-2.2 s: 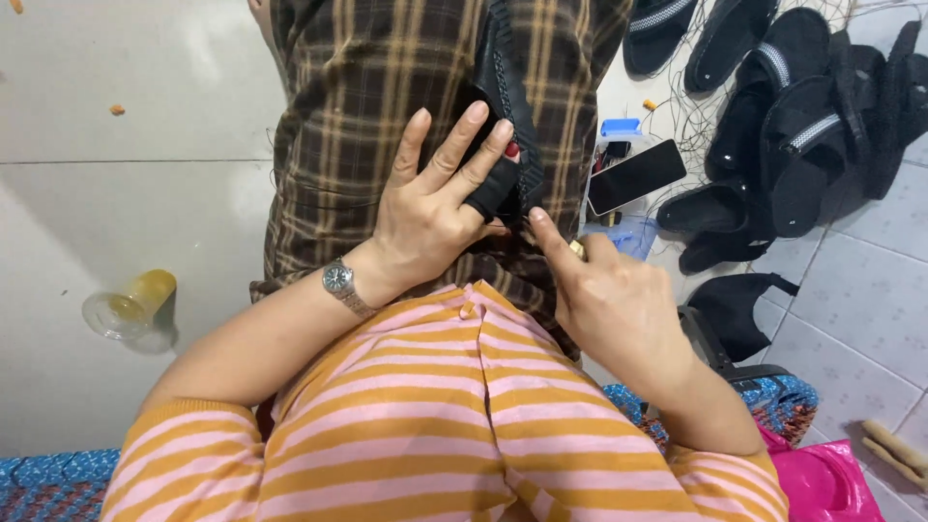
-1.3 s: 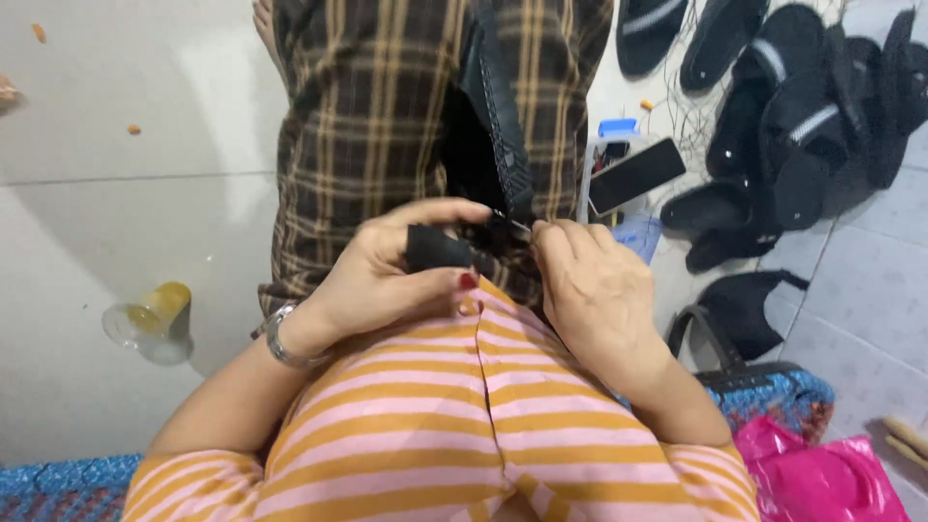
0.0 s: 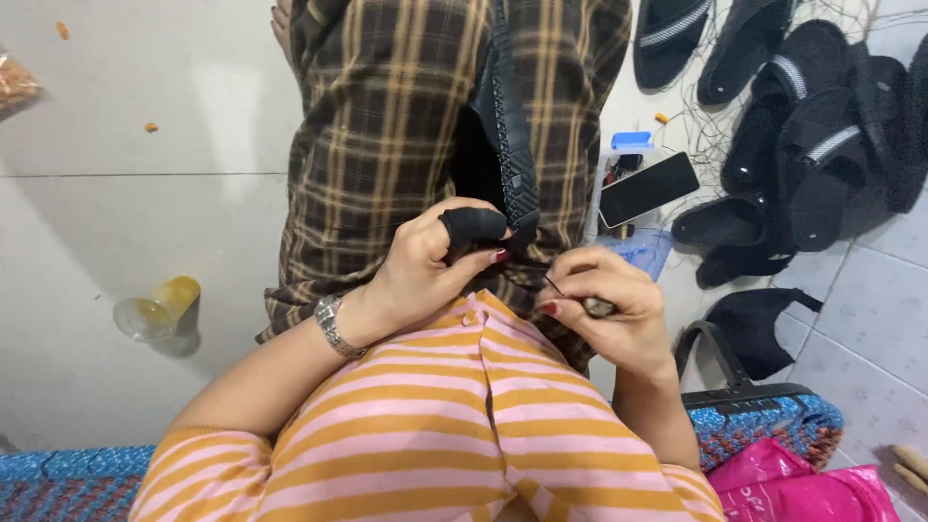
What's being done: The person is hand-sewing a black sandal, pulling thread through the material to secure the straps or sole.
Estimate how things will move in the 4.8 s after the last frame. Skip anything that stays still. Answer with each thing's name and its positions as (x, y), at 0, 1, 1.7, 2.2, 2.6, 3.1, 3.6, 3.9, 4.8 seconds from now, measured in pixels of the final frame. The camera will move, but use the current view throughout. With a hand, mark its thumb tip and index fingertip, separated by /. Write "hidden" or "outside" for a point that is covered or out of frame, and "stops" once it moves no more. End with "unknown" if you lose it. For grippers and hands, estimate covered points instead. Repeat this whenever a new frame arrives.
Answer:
black sandal with checkered strap: (505, 138) (508, 153) (488, 123) (497, 135) stops
wooden-handled sewing awl: (594, 306) hidden hidden (561, 269) (561, 259) (564, 261) (567, 264) (564, 262) (542, 254)
black sewing thread: (528, 265) hidden hidden (493, 254) (469, 287) (436, 332) (466, 242) (478, 246) hidden
left hand: (499, 251)/(505, 227) (481, 262)/(476, 269) (504, 274)/(470, 262) (476, 285)/(437, 289) (478, 196)/(458, 220) (359, 231)/(386, 249) (473, 279)/(460, 161) (489, 255)/(483, 188) (502, 246)/(489, 193)
right hand: (541, 305)/(546, 299) (501, 284)/(492, 271) (489, 193)/(505, 124) (515, 258)/(523, 250) (515, 239)/(518, 251) (520, 352)/(494, 336) (558, 281)/(522, 242) (558, 280)/(519, 240) (531, 273)/(512, 236)

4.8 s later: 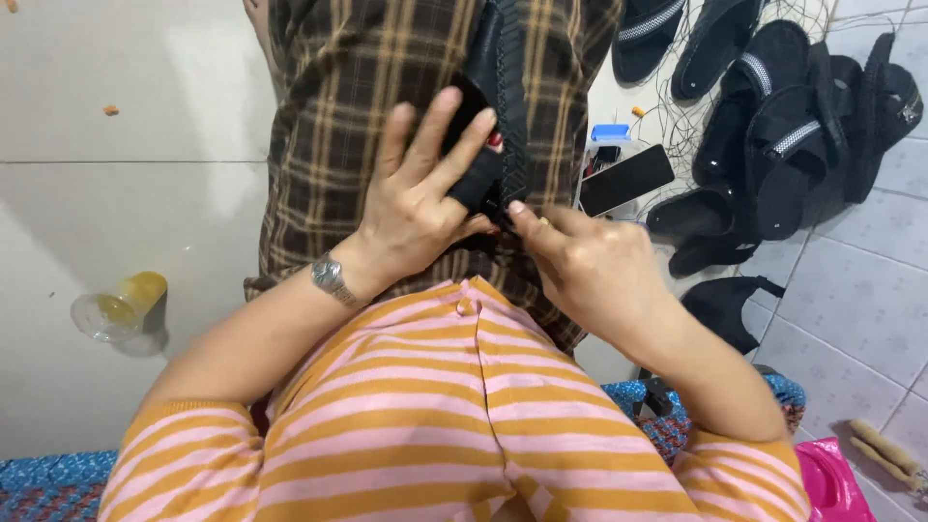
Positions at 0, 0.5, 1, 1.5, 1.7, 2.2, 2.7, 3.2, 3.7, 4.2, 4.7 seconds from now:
black sandal with checkered strap: (503, 99) (518, 94) (518, 94) (519, 85) (514, 95) stops
wooden-handled sewing awl: (548, 230) (536, 226) (565, 240) (600, 277) (592, 276) (610, 249) (583, 250) (556, 250) (556, 238) (462, 354) (574, 237)
black sewing thread: hidden hidden hidden (532, 243) (530, 242) (524, 237) (218, 115) (529, 209) (507, 209) (484, 209) (459, 209)
left hand: (507, 221)/(494, 167) (467, 259)/(479, 230) (484, 250)/(494, 227) (506, 225)/(513, 182) (497, 230)/(498, 172) (489, 251)/(486, 236) (112, 80)/(87, 87) (479, 241)/(449, 269) (469, 182)/(455, 200) (446, 236)/(464, 252) (392, 196)/(348, 98)
right hand: (536, 248)/(518, 210) (547, 238)/(540, 226) (574, 258)/(540, 224) (547, 279)/(556, 269) (541, 268)/(545, 266) (575, 255)/(563, 251) (906, 241)/(894, 262) (515, 249)/(523, 244) (510, 237)/(512, 238) (479, 336)/(461, 337) (566, 260)/(534, 212)

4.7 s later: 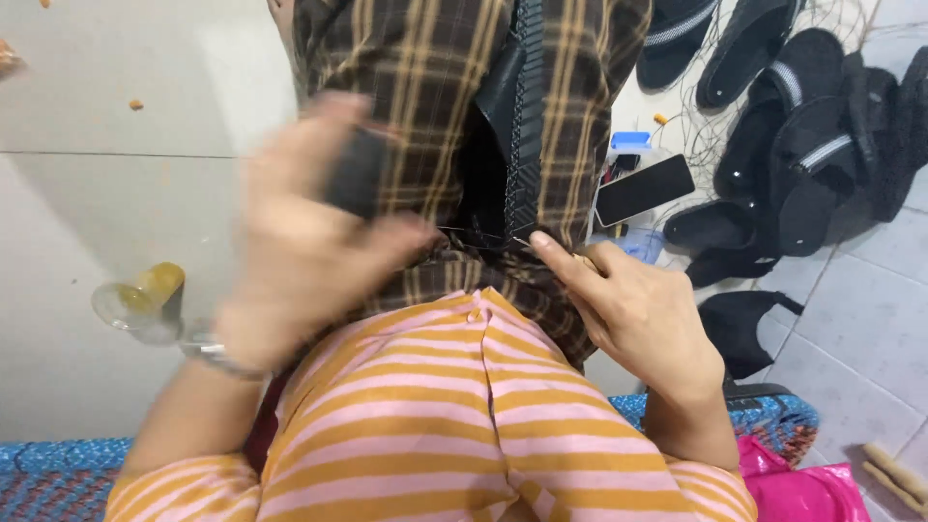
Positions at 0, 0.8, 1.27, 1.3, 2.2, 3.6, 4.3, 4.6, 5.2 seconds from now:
black sandal with checkered strap: (518, 119) (523, 122) (516, 120) (516, 120) (522, 129) (484, 130) (468, 128) stops
wooden-handled sewing awl: (583, 262) (581, 248) (542, 264) (541, 265) (613, 313) (515, 297) (502, 267) (492, 256) (452, 245)
left hand: (400, 215)/(358, 120) (516, 244)/(512, 181) (467, 288)/(440, 271) (468, 287)/(442, 271) (488, 268)/(499, 215) (469, 292)/(422, 282) (459, 267)/(423, 261) (455, 261)/(420, 253) (449, 262)/(418, 252)
right hand: (574, 284)/(543, 236) (579, 276)/(540, 226) (531, 283)/(509, 254) (530, 281)/(513, 252) (614, 321)/(593, 279) (526, 294)/(495, 259) (489, 278)/(445, 247) (483, 267)/(442, 240) (459, 260)/(439, 238)

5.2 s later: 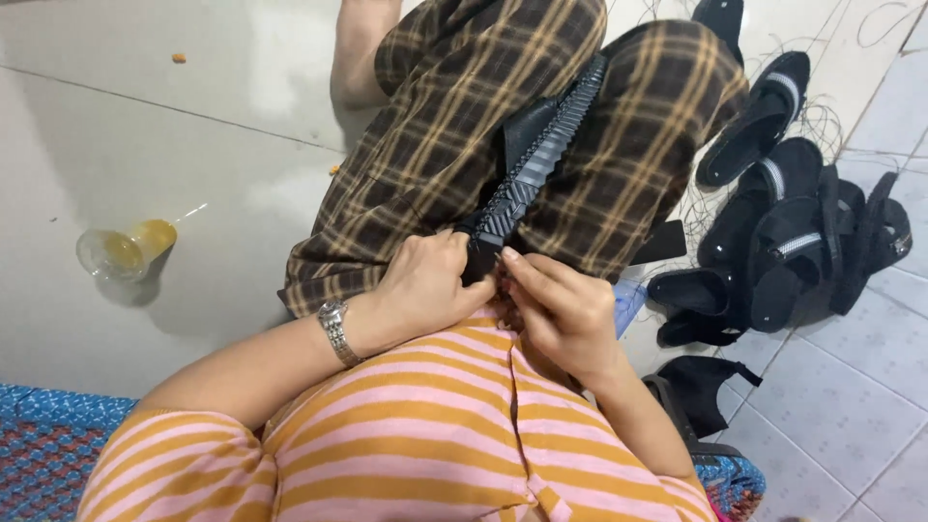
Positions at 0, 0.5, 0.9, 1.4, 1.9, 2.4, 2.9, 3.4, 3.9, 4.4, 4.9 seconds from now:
black sandal with checkered strap: (538, 162) (540, 162) (534, 156) (524, 166) (538, 162) (540, 160) (539, 160) (538, 151) (520, 125) (530, 132) (526, 134)
wooden-handled sewing awl: (510, 267) (503, 261) (493, 254) hidden hidden hidden hidden hidden hidden (564, 284) (550, 274)
left hand: (491, 281)/(461, 264) (490, 279)/(457, 257) (490, 279)/(454, 256) (473, 293)/(447, 268) (420, 277)/(425, 253) (456, 270)/(461, 251) (451, 260)/(458, 240) (475, 265)/(458, 235) (449, 219)/(426, 214) (473, 229)/(444, 204) (494, 254)/(490, 164)
right hand: (512, 282)/(503, 258) (509, 274)/(506, 252) (496, 273)/(494, 251) (488, 277)/(494, 242) (511, 286)/(511, 260) (507, 279)/(503, 250) (500, 277)/(497, 250) (509, 289)/(511, 246) (533, 291)/(513, 268) (510, 287)/(522, 255) (507, 282)/(514, 284)

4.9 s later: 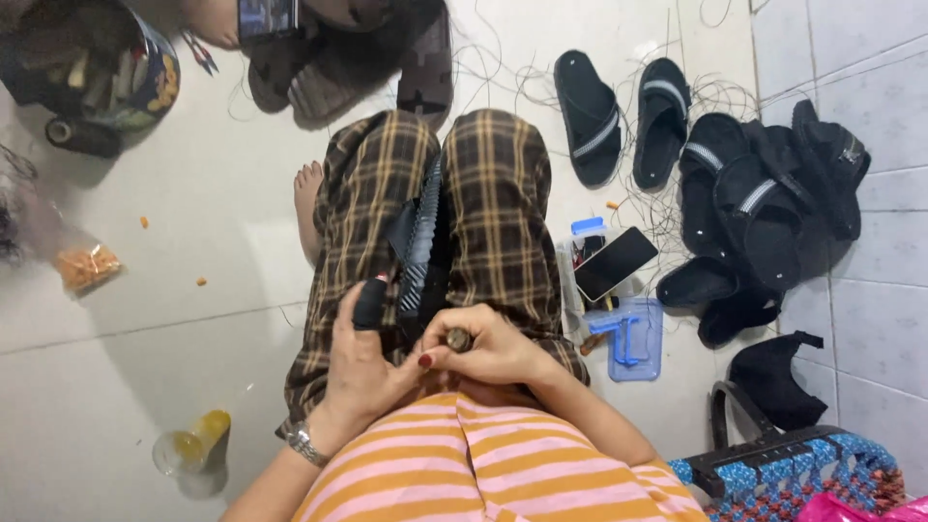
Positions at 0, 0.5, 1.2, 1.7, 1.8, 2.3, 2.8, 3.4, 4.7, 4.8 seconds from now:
black sandal with checkered strap: (418, 246) (407, 248) (410, 253) (401, 255) (399, 249) (415, 247) (416, 243) (427, 244) (414, 249) (408, 248)
wooden-handled sewing awl: (458, 339) (468, 312) (530, 329) (812, 374) (727, 359) (629, 281) (459, 331) (424, 330) hidden hidden
left hand: (422, 343)/(383, 281) (422, 339)/(391, 297) (429, 344)/(397, 287) (416, 347)/(375, 299) (407, 345)/(385, 307) (132, 365)/(114, 367) (434, 356)/(397, 326) (431, 353)/(401, 346) (409, 359)/(387, 344) (401, 365)/(381, 352)
right hand: (426, 360)/(435, 359) (480, 334)/(463, 314) (503, 331)/(510, 310) (892, 356)/(877, 361) (768, 331)/(786, 310) (598, 278)/(603, 258) (453, 345)/(419, 328) (434, 346)/(407, 333) (399, 345)/(389, 330) (400, 344)/(390, 327)

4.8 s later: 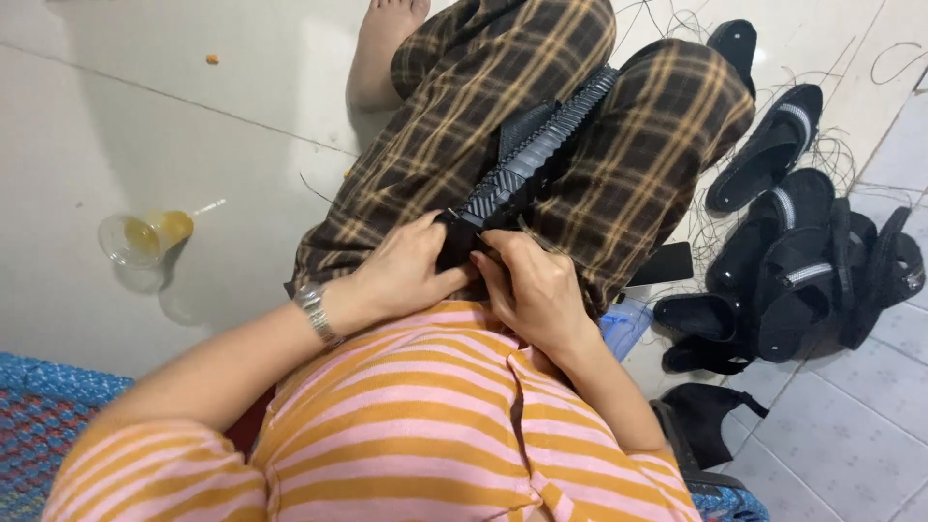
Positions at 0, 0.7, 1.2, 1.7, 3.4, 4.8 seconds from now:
black sandal with checkered strap: (532, 157) (550, 157) (549, 159) (540, 140) (551, 150) (607, 282)
black sewing thread: (322, 197) (460, 225) (471, 231) (483, 237) hidden hidden
left hand: (465, 277)/(446, 251) (454, 236)/(451, 211) (494, 272)/(453, 248) (465, 240)/(456, 237) (478, 276)/(506, 219) (494, 206)/(519, 158)
right hand: (483, 258)/(484, 237) (505, 265)/(508, 246) (504, 277)/(506, 253) (567, 319)/(540, 302) (529, 278)/(602, 210) (714, 382)/(720, 333)

